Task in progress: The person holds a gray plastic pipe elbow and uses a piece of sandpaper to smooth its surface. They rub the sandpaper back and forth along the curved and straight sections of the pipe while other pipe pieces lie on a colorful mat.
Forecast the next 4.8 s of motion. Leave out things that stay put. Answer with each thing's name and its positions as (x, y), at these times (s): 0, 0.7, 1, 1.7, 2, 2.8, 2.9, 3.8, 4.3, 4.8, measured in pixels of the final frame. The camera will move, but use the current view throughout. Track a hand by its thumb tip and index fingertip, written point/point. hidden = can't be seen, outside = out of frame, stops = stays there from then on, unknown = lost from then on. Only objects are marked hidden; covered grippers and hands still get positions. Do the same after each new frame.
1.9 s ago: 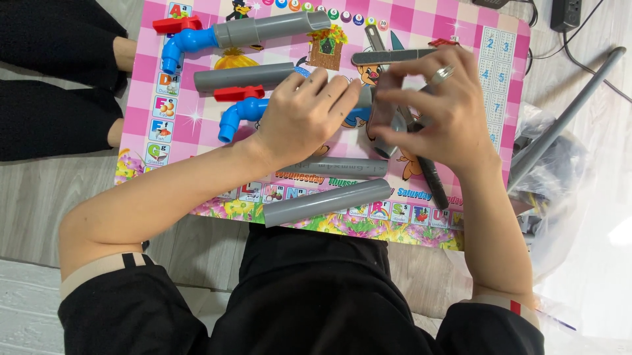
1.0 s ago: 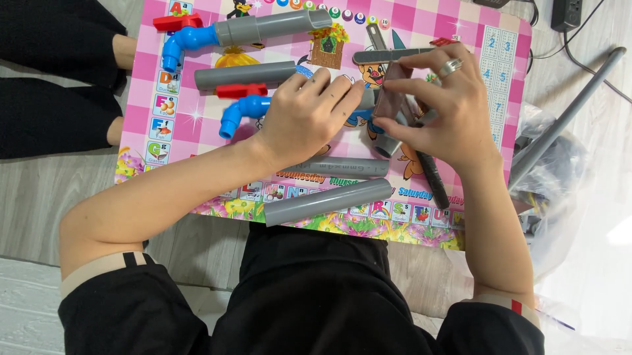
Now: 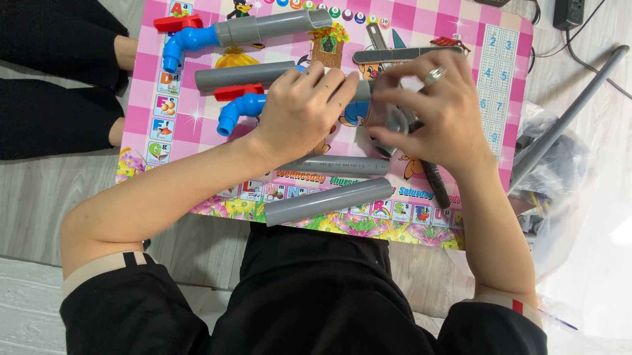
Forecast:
brown sandpaper piece: (381, 103) (374, 112) (380, 103) (388, 88) (374, 108) (383, 92) (381, 97) (370, 121) (377, 103) (370, 111)
right hand: (371, 127)/(377, 99) (369, 138)/(372, 107) (372, 126)/(377, 97) (374, 112)/(387, 80) (368, 128)/(374, 102) (376, 114)/(381, 86) (373, 122)/(381, 89) (361, 145)/(369, 117) (371, 127)/(377, 100) (366, 137)/(369, 107)

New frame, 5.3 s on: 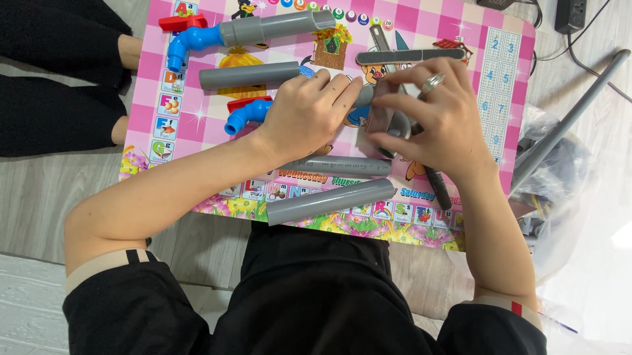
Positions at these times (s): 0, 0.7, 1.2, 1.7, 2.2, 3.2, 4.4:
brown sandpaper piece: (380, 108) (382, 108) (384, 108) (380, 121) (383, 118) (386, 122) (385, 126)
left hand: (341, 99)/(356, 75) (342, 95)/(354, 80) (341, 92)/(354, 80) (340, 90)/(353, 78) (342, 90)/(353, 83) (344, 93)/(354, 87) (342, 96)/(352, 92)
right hand: (373, 131)/(380, 105) (368, 129)/(383, 102) (376, 128)/(386, 100) (371, 141)/(379, 104) (378, 144)/(381, 103) (382, 149)/(386, 112) (379, 152)/(384, 117)

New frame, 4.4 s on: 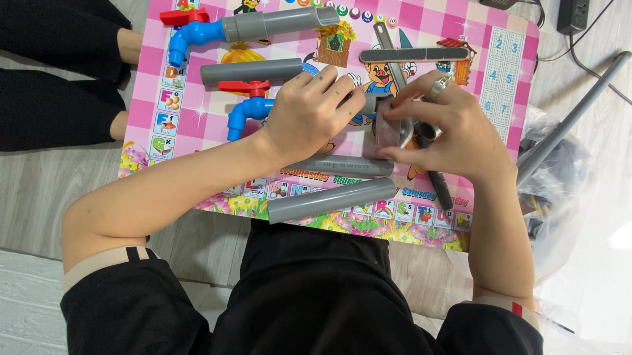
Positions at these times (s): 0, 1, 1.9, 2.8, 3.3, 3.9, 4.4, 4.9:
blue faucet with red handle on gray pipe: (269, 108) (276, 82) (277, 80) (268, 91) (267, 92) (269, 89) (273, 84) (274, 82)
brown sandpaper piece: (388, 124) (401, 80) (388, 79) (397, 78) (406, 88) (415, 68) (397, 88) (397, 85)
left hand: (345, 94)/(355, 90) (349, 90)/(367, 72) (347, 89)/(370, 73) (341, 88)/(357, 68) (339, 90)/(356, 67) (342, 92)/(361, 72) (345, 92)/(367, 74) (347, 94)/(367, 75)
right hand: (382, 151)/(387, 115) (384, 114)/(394, 86) (432, 77)/(436, 63) (407, 97)/(397, 99) (409, 98)/(394, 80) (415, 91)/(443, 50) (397, 106)/(405, 68) (399, 100)/(412, 61)

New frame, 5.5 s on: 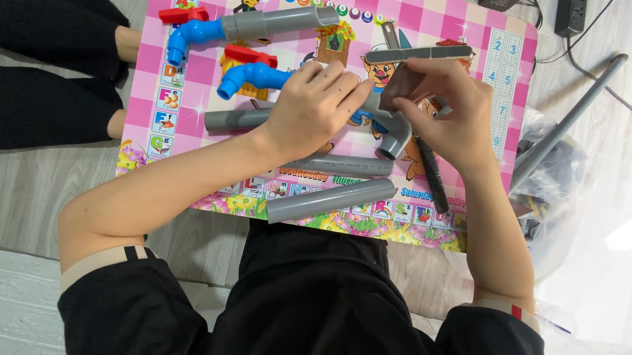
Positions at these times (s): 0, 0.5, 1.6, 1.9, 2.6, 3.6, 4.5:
blue faucet with red handle on gray pipe: (276, 79) (278, 80) (275, 80) (274, 79) (275, 81) (268, 95) (271, 99)
brown sandpaper piece: (399, 87) (401, 86) (411, 77) (418, 77) (413, 84) (459, 73) (419, 84)
left hand: (353, 92)/(369, 77) (354, 92)/(373, 76) (354, 86)/(371, 69) (355, 85)/(374, 72) (356, 82)/(379, 68) (358, 85)/(373, 81) (359, 91)/(375, 83)
right hand: (400, 104)/(413, 64) (400, 102)/(414, 63) (408, 90)/(435, 55) (415, 89)/(442, 58) (417, 90)/(434, 66) (455, 81)/(496, 67) (399, 101)/(399, 89)

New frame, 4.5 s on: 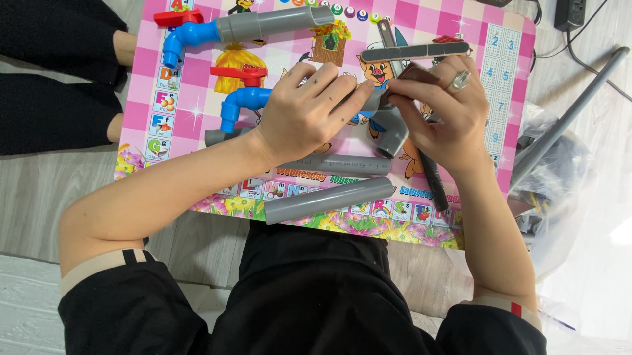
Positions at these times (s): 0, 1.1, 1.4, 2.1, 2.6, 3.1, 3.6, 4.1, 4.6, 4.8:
brown sandpaper piece: (412, 81) (418, 77) (414, 83) (401, 90) (400, 87) (404, 86) (412, 81) (439, 74) (401, 90) (398, 85)
right hand: (392, 98)/(391, 86) (402, 103)/(398, 83) (398, 109)/(394, 89) (387, 114)/(378, 94) (383, 109)/(378, 90) (388, 103)/(385, 89) (391, 101)/(388, 82) (421, 82)/(425, 61) (387, 106)/(379, 90) (386, 98)/(390, 92)

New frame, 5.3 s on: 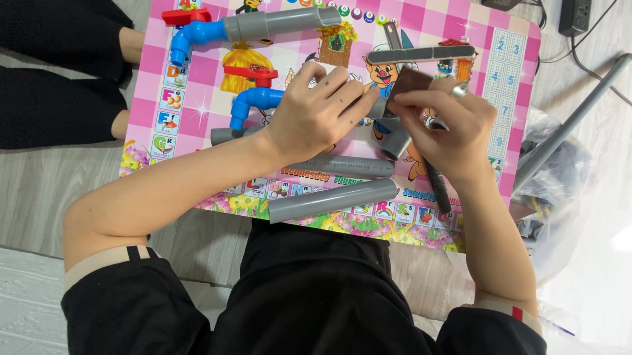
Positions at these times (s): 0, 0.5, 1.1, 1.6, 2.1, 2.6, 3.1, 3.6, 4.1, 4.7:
brown sandpaper piece: (409, 86) (415, 80) (439, 76) (424, 78) (407, 67) (402, 78) (403, 82) (403, 84) (423, 82) (405, 85)
right hand: (396, 105)/(399, 101) (399, 97)/(403, 92) (440, 92)/(434, 70) (432, 93)/(426, 79) (411, 108)/(413, 67) (401, 97)/(436, 42) (396, 98)/(415, 57) (396, 98)/(413, 57) (414, 94)/(436, 54) (396, 96)/(413, 60)

